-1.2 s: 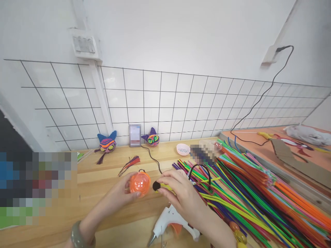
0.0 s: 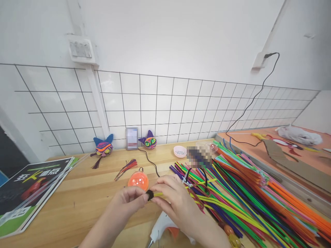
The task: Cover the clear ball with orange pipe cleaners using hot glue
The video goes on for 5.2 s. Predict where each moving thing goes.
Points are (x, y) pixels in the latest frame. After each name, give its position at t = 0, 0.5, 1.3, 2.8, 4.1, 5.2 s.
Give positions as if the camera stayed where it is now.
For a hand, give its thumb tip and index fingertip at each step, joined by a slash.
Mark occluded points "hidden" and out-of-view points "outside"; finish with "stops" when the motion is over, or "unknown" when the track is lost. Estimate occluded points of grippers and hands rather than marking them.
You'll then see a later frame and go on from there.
black pipe cleaner coil: (150, 194) (149, 195) (149, 197) (148, 197) (138, 221) (138, 221)
left hand: (152, 194)/(148, 205) (153, 195)/(145, 207) (153, 195)/(149, 207) (151, 195)/(148, 205) (119, 225)/(121, 229) (143, 194)/(145, 197)
right hand: (154, 198)/(149, 192) (154, 198)/(150, 193) (154, 200)/(149, 196) (154, 200)/(148, 196) (215, 242)/(204, 230) (214, 190)/(213, 195)

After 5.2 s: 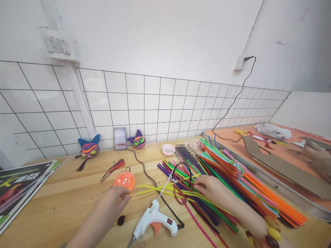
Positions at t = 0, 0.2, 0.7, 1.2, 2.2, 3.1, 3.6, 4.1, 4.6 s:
yellow pipe cleaner: (168, 192) (168, 192) (170, 192) (161, 190) (159, 170) (146, 190) (155, 215) (138, 220) (207, 220)
left hand: (128, 194)/(130, 198) (139, 190)/(144, 190) (137, 190)/(141, 195) (145, 192)/(148, 194) (131, 183)/(134, 186) (141, 193)/(147, 195) (130, 186)/(135, 185) (128, 184)/(133, 186) (139, 195)/(143, 190)
right hand: (196, 185)/(195, 190) (200, 194)/(198, 200) (191, 199)/(189, 203) (164, 189)/(156, 183) (188, 164)/(187, 167) (149, 190)/(150, 201) (144, 183)/(142, 190) (134, 184)/(133, 188) (190, 190)/(191, 195)

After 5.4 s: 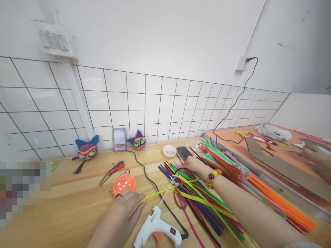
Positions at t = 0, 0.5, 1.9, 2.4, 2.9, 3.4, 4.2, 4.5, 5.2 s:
black pipe cleaner coil: (121, 230) (121, 230) (121, 230) (121, 230) (121, 230) (121, 230) (121, 230) (121, 230) (139, 225)
pink pipe cleaner: (191, 226) (191, 226) outside (150, 204) (151, 239) (115, 241) (138, 219) (141, 245) (143, 243)
left hand: (140, 203)/(146, 201) (141, 202)/(145, 198) (155, 213)/(150, 227) (150, 205)/(149, 210) (142, 196)/(140, 203) (139, 192)/(134, 199) (147, 200)/(143, 208) (114, 224)/(116, 224) (139, 225)/(142, 232)
right hand: (183, 165)/(183, 162) (191, 156)/(191, 153) (159, 209)/(160, 213) (155, 203)/(150, 210) (144, 194)/(141, 206) (139, 192)/(138, 204) (145, 205)/(148, 211) (141, 224)/(148, 228) (143, 223)/(143, 229)

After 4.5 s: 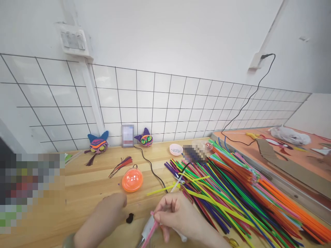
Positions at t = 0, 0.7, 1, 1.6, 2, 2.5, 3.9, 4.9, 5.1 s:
black pipe cleaner coil: (130, 218) (148, 214) (150, 212) (154, 208) (156, 203) (158, 202) (157, 199) (157, 196) (157, 196)
pink pipe cleaner: (151, 232) (151, 232) (154, 230) (154, 227) (154, 226) (156, 227) (156, 224) (150, 223) (150, 223)
left hand: (124, 213)/(126, 213) (148, 215)/(150, 221) (154, 213)/(155, 220) (160, 207)/(157, 209) (162, 202)/(156, 203) (164, 201)/(156, 202) (160, 194)/(158, 200) (160, 192)/(159, 197) (161, 191)/(160, 196)
right hand: (150, 214)/(157, 218) (151, 213)/(151, 219) (157, 209)/(154, 215) (158, 206)/(155, 210) (160, 202)/(156, 205) (163, 202)/(156, 204) (160, 199)/(157, 199) stops

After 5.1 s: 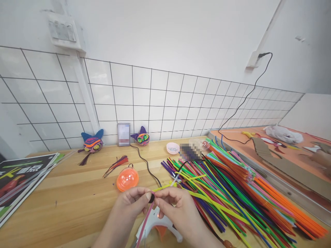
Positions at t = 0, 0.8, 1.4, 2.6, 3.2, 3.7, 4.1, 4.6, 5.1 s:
pink pipe cleaner: (144, 225) (148, 226) (152, 226) (154, 228) (149, 228) (149, 228) (152, 228) (150, 229) (149, 228)
left hand: (156, 192)/(155, 197) (155, 193)/(156, 195) (158, 196)/(158, 197) (157, 193)/(158, 204) (158, 194)/(158, 201) (158, 196)/(157, 202) (158, 194)/(157, 204) (157, 195)/(157, 201) (158, 196)/(157, 200)

